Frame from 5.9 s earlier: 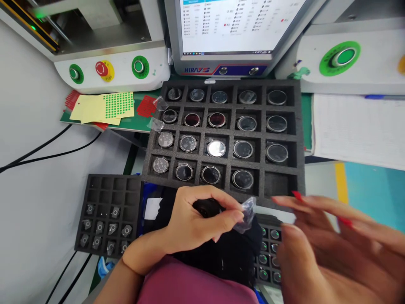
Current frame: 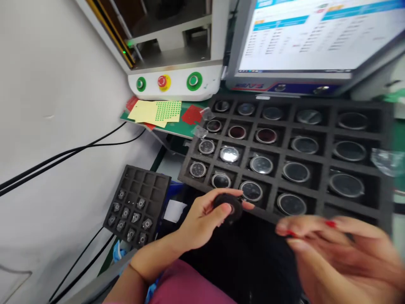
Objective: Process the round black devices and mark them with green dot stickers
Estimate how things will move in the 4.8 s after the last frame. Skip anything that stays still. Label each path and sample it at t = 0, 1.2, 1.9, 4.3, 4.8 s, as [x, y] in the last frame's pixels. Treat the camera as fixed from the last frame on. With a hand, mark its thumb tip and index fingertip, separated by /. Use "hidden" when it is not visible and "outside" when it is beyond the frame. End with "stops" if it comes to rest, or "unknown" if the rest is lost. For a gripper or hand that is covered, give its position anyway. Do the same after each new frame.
round black smartwatch: [228, 208] [309, 248] [311, 256] hidden hidden
small red sticker: hidden [361, 238] [352, 247] hidden hidden
left hand: [235, 203]/[241, 195] [291, 270]/[320, 221] [304, 279]/[346, 235] unknown

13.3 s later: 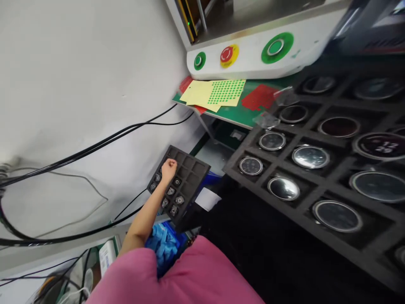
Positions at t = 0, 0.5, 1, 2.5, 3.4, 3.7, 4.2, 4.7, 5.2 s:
round black smartwatch: [177, 182] [175, 182] [272, 226] outside outside outside outside outside outside
left hand: [178, 160]/[177, 160] [179, 179]/[177, 177] [278, 231]/[267, 219] unknown

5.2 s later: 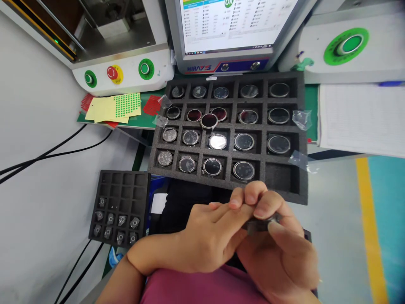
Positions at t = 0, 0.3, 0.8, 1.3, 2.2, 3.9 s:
round black smartwatch: [261, 225] [258, 222] [254, 235] [242, 243] [241, 209] [236, 116]
left hand: [247, 227]/[267, 203] [250, 227]/[256, 213] [241, 219]/[267, 230] [241, 219]/[258, 241] [258, 158]/[263, 195] unknown
right hand: [264, 216]/[263, 224] [275, 230]/[255, 222] [241, 254]/[291, 232] [255, 272]/[279, 245] [249, 205]/[321, 154] outside

